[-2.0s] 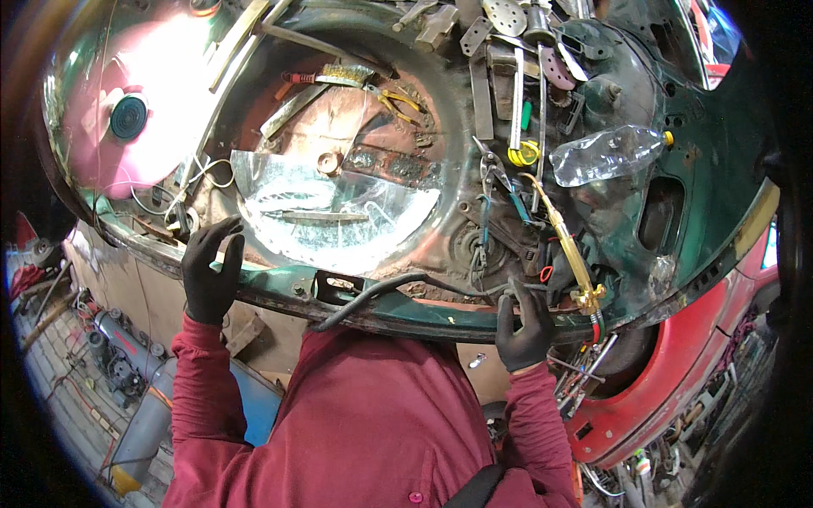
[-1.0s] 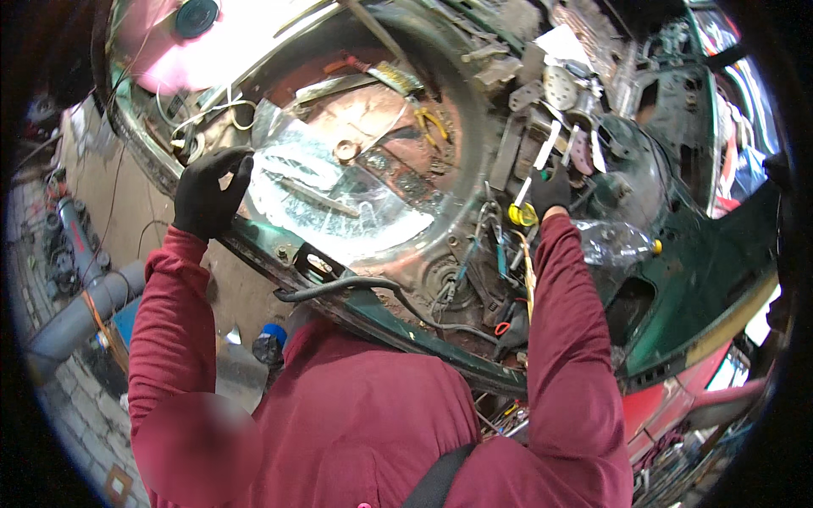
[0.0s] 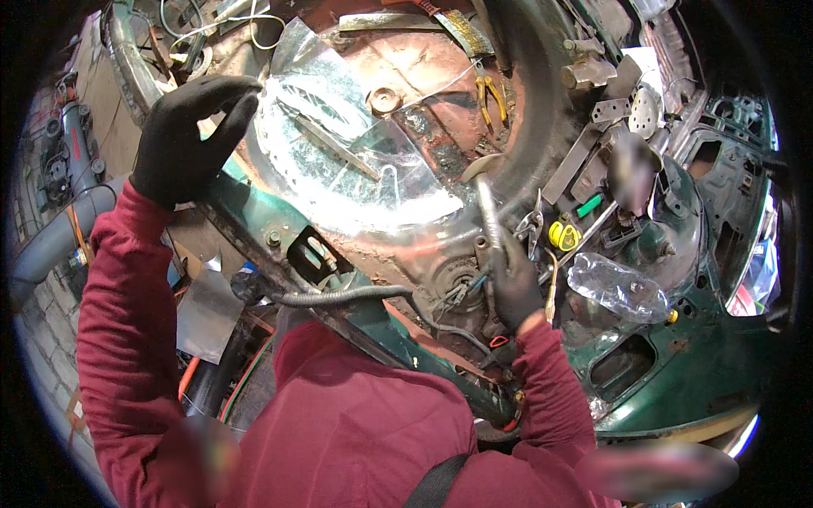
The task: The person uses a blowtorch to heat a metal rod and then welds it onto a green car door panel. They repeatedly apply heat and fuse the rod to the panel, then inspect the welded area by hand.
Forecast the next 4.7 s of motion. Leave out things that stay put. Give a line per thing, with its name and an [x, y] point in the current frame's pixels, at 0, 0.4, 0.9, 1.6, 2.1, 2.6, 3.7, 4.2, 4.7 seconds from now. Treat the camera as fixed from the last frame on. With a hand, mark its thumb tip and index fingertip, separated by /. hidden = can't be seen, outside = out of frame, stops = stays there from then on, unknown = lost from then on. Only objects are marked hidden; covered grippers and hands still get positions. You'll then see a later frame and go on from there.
T-shaped metal hammer tool: [489, 216] [470, 217] [462, 228] [482, 184] [629, 84] [617, 73] stops
left hand: [247, 103]/[252, 86] [255, 102]/[261, 84] [260, 98]/[262, 82] [257, 104]/[259, 91] [248, 103]/[251, 88] [229, 115]/[239, 96] [216, 123]/[235, 99] [251, 117]/[254, 98] [257, 120]/[256, 108]
right hand: [495, 250]/[498, 233] [479, 260]/[485, 232] [475, 266]/[483, 237] [494, 232]/[507, 203] [628, 118]/[644, 103] [621, 106]/[629, 80] [653, 81]/[672, 64] [709, 151]/[714, 130] [444, 128]/[446, 108]

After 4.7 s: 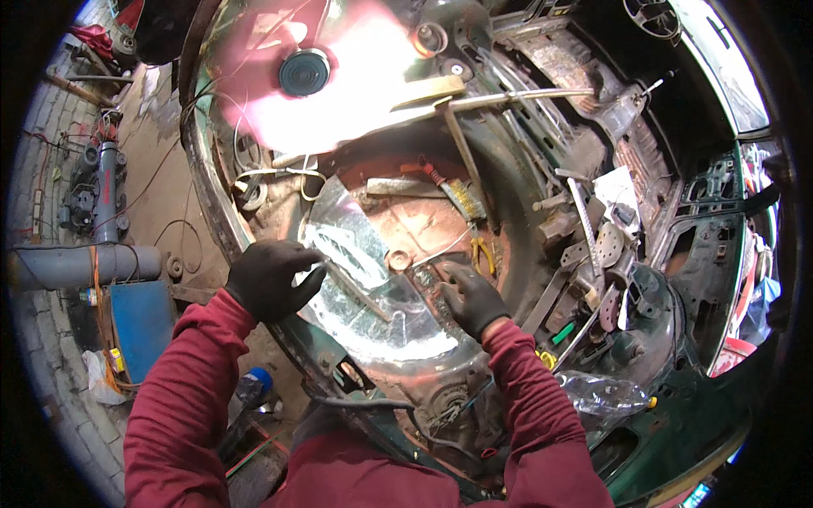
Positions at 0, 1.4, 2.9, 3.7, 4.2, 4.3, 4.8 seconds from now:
coil of silver wire: [347, 254] [338, 261] [420, 183] stops
flat metal file: [360, 292] [342, 284] [407, 223] [452, 214] stops
right hand: [445, 285]/[447, 269] [361, 292]/[365, 280] [420, 257]/[428, 253] [406, 312]/[409, 310] [473, 253]/[477, 251] [475, 253]/[480, 247] [504, 278]/[512, 266]

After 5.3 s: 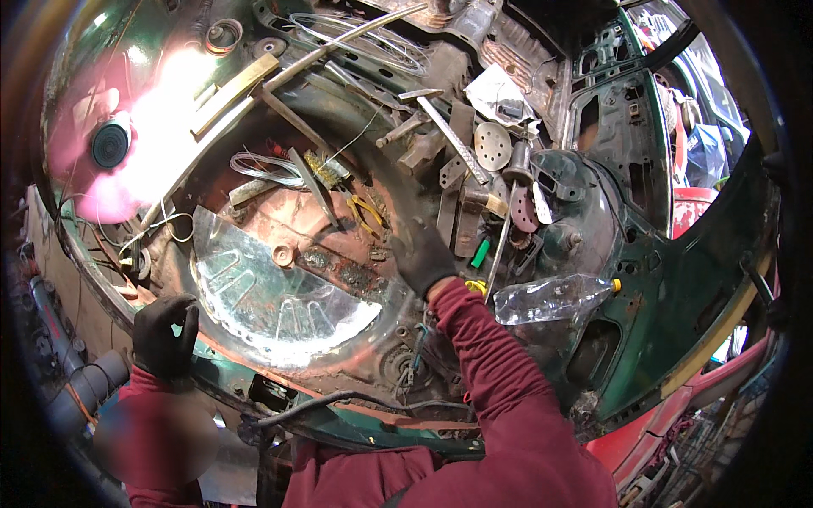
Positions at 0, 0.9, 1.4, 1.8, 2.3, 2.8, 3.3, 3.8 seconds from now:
short square steel tube tool: [485, 201] [488, 207] [359, 306] [337, 307] [348, 295] [349, 308] [353, 309] [340, 290]
right hand: [393, 239]/[403, 219] [465, 213]/[482, 205] [356, 320]/[366, 313] [340, 319]/[339, 314] [331, 300]/[355, 287] [334, 314]/[352, 293] [338, 313]/[356, 296] [322, 305]/[340, 284]

